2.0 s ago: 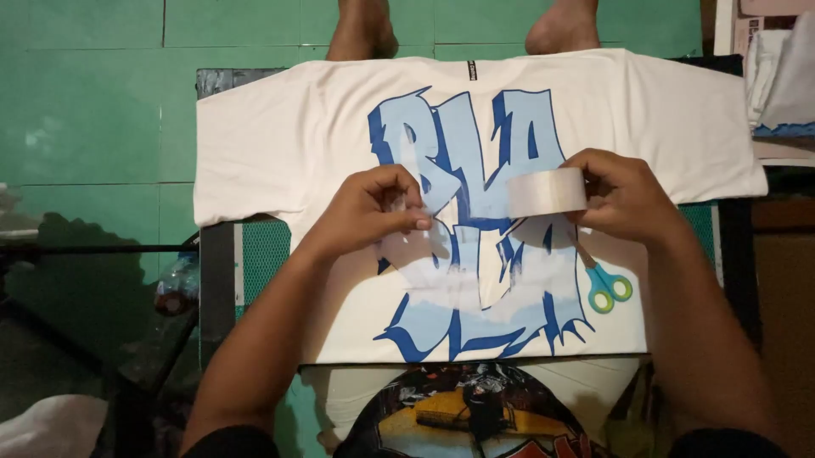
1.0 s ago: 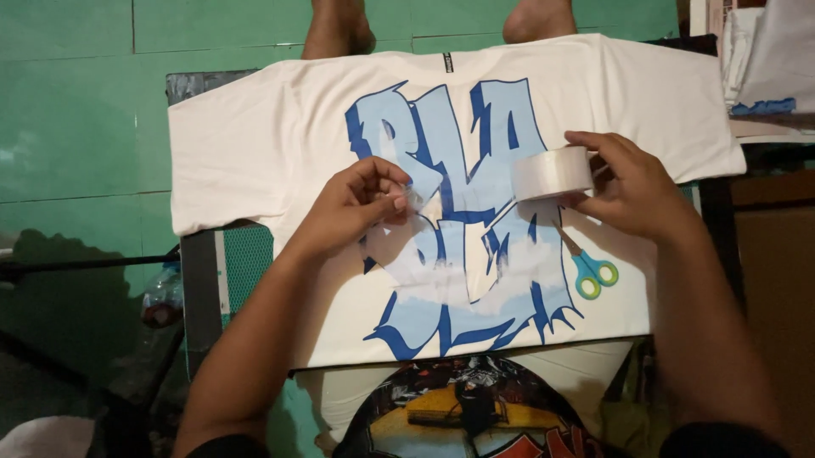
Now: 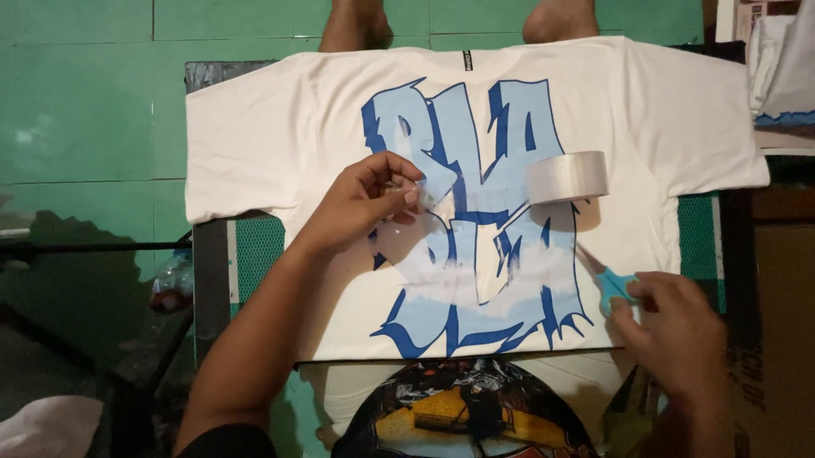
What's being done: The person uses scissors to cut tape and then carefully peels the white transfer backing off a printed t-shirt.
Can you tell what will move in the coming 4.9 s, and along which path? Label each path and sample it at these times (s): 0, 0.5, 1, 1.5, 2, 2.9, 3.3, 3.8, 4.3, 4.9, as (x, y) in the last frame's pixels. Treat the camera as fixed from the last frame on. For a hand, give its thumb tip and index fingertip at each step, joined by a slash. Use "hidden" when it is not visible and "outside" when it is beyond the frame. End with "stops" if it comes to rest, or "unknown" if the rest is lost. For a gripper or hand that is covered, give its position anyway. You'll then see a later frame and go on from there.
blue and green scissors: (609, 280) (490, 278) (470, 240) (471, 233) (469, 236) (471, 239) (471, 239) (470, 242) (470, 244) (469, 254)
left hand: (415, 193)/(418, 180) (417, 191)/(420, 181) (415, 194)/(423, 179) (415, 193)/(423, 179) (413, 193)/(423, 177) (429, 188)/(435, 171) (427, 194)/(444, 158) (426, 197)/(468, 171) stops
right hand: (623, 306)/(634, 290) (497, 302)/(470, 314) (481, 258)/(454, 282) (480, 251)/(463, 277) (475, 258)/(464, 280) (484, 256)/(465, 282) (483, 259)/(462, 280) (481, 260)/(463, 283) (481, 262)/(463, 287) (480, 272)/(469, 294)

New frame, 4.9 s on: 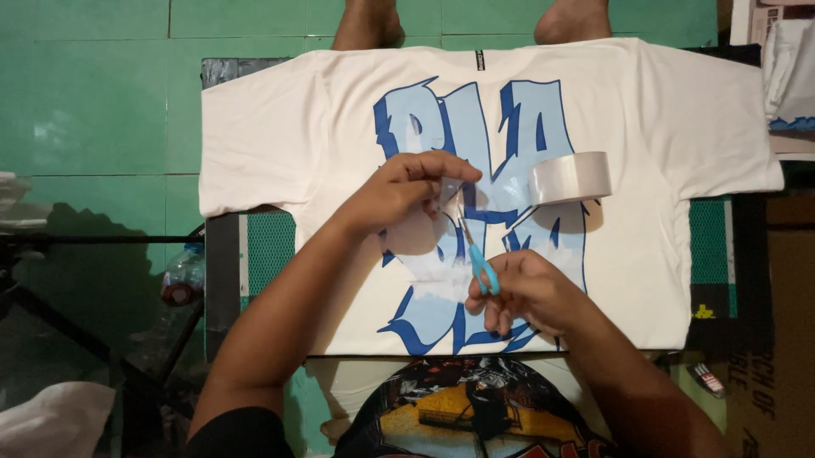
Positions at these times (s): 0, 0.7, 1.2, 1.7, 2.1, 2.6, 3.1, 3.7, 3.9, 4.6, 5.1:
blue and green scissors: (475, 253) (478, 241) (479, 232) (484, 235) (482, 231) (480, 229) (480, 228) (482, 229) (483, 231) (555, 262) (563, 263)
small scrap of clear tape: hidden hidden hidden hidden hidden hidden hidden (452, 206) (450, 208) (444, 212) (447, 225)
left hand: (432, 187)/(475, 176) (433, 192)/(478, 177) (434, 194)/(478, 176) (436, 194)/(479, 177) (438, 195)/(479, 178) (437, 197)/(478, 178) (436, 198)/(477, 180) (436, 204)/(479, 180) (433, 203)/(478, 178) (430, 204)/(476, 179) (437, 211)/(479, 177)
right hand: (485, 272)/(473, 294) (488, 262)/(471, 283) (486, 250)/(471, 274) (490, 256)/(480, 279) (488, 249)/(479, 274) (488, 244)/(478, 272) (490, 249)/(481, 273) (493, 253)/(487, 275) (494, 257)/(490, 274) (571, 287)/(586, 267) (449, 241)/(462, 209)

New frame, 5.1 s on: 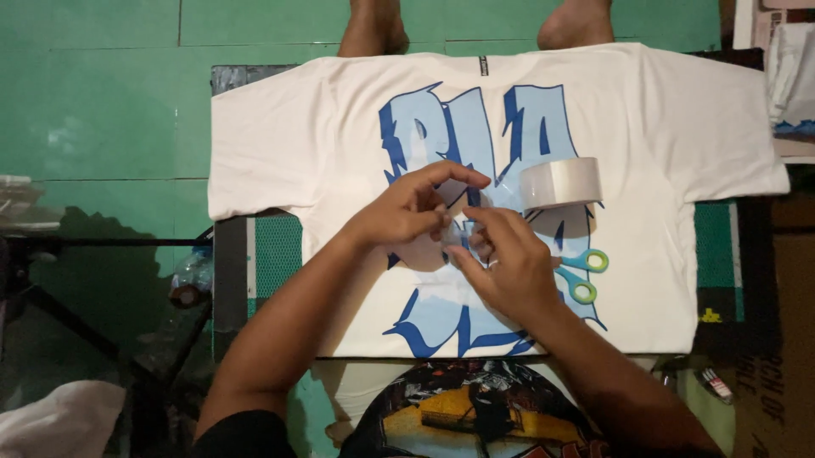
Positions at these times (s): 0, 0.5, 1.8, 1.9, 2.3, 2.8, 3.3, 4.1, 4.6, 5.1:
small scrap of clear tape: (452, 228) (462, 224) (667, 128) (666, 130) (631, 140) (630, 143) (636, 125) (623, 146) (725, 202) (781, 231)
left hand: (442, 213)/(484, 179) (464, 228)/(489, 180) (468, 220)/(488, 185) (469, 219)/(489, 184) (468, 219)/(488, 185) (466, 219)/(486, 185) (466, 220)/(484, 186) (463, 220)/(482, 187) (467, 218)/(486, 187) (468, 216)/(489, 185)
right hand: (454, 243)/(467, 212) (468, 233)/(472, 237) (670, 118)/(658, 114) (668, 123)/(677, 85) (623, 142)/(632, 130) (623, 145)/(637, 135) (640, 129)/(641, 118) (615, 148)/(637, 141) (729, 204)/(737, 201) (793, 241)/(803, 225)

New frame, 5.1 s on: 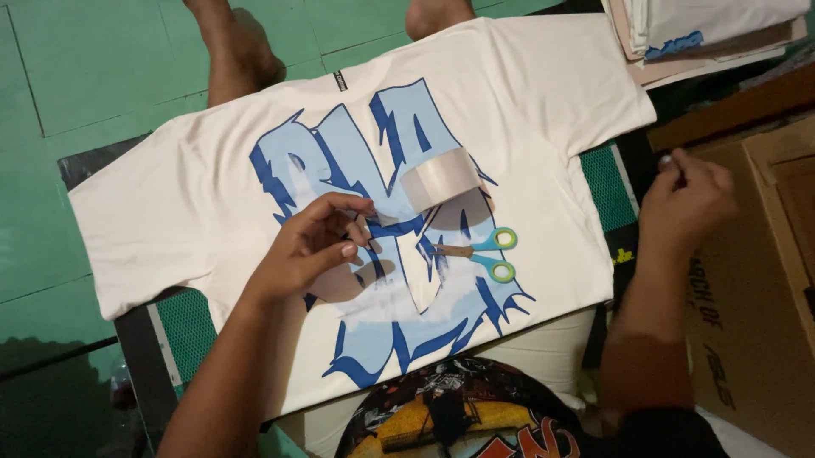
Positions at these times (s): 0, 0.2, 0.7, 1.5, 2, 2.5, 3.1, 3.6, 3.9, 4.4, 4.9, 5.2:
left hand: (354, 246)/(368, 207) (353, 247)/(367, 208) (350, 248)/(361, 211) (350, 230)/(351, 209) (344, 229)/(316, 217) (341, 230)/(340, 226) (343, 239)/(342, 232) (344, 238)/(343, 224) (340, 240)/(342, 220) (347, 238)/(344, 215) (340, 237)/(333, 208) (329, 241)/(324, 212)
right hand: (678, 165)/(681, 148) (678, 176)/(683, 169) (511, 201)/(519, 146) (452, 198)/(428, 155) (449, 196)/(427, 153) (450, 200)/(429, 155) (452, 203)/(440, 161) (451, 209)/(440, 162) (452, 209)/(439, 162) (454, 209)/(440, 160) (451, 213)/(445, 172) (463, 201)/(464, 159)

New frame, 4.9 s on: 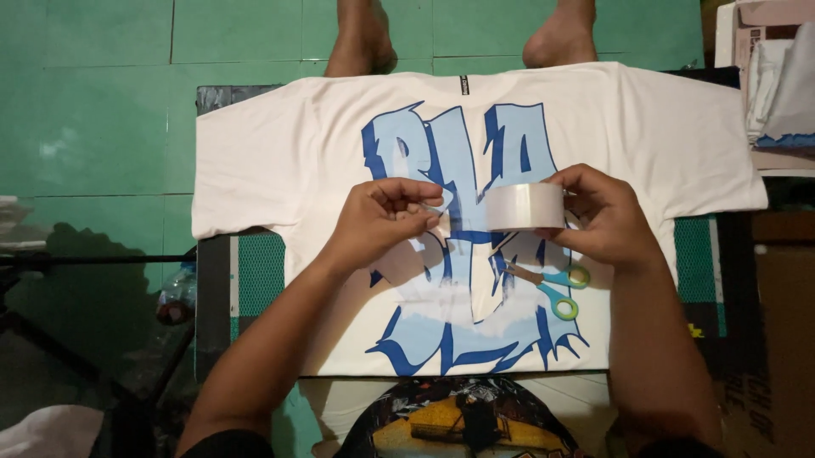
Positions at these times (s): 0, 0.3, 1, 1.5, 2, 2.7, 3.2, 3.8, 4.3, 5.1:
roll of clear tape: (526, 206) (549, 200) (566, 183) (560, 175) (538, 176) (535, 198) (539, 200) (544, 206) (541, 207) (555, 197)
left hand: (437, 225)/(437, 196) (425, 225)/(427, 198) (399, 209)/(403, 192) (336, 162)/(389, 171) (391, 174)/(372, 163) (406, 193)/(402, 175) (402, 192)/(398, 176) (406, 204)/(389, 159) (407, 197)/(409, 183) (397, 191)/(397, 177)
right hand: (540, 235)/(548, 195) (557, 226)/(571, 188) (569, 217)/(571, 172) (585, 197)/(584, 184) (555, 198)/(559, 168) (543, 222)/(547, 170) (556, 226)/(558, 191) (554, 235)/(561, 197) (547, 237)/(557, 198) (550, 226)/(561, 188)

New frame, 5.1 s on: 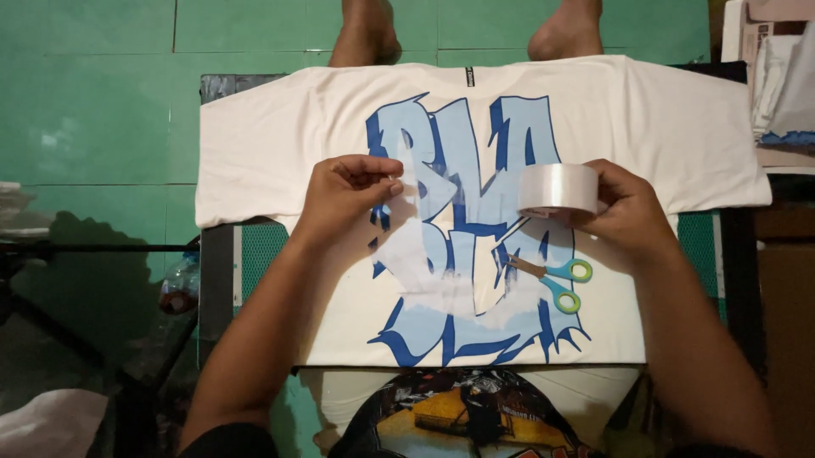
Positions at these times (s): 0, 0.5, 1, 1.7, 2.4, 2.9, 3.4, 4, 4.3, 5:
roll of clear tape: (559, 191) (581, 188) (589, 192) (573, 212) (576, 212) (575, 205) (576, 206) (578, 207) (579, 201) (573, 202)
left hand: (402, 182)/(402, 167) (389, 180)/(388, 159) (387, 180)/(386, 161) (379, 216)/(379, 202) (369, 210)/(368, 196) (373, 212)/(372, 197) (376, 218)/(370, 198) (384, 222)/(378, 202) (372, 215)/(371, 197) (368, 212)/(369, 196)
right hand: (554, 220)/(565, 182) (578, 222)/(595, 180) (590, 218)/(617, 181) (560, 240)/(580, 203) (561, 244)/(579, 202) (581, 233)/(592, 184) (595, 220)/(611, 185) (595, 219)/(613, 184) (590, 225)/(612, 183) (585, 300)/(593, 280)

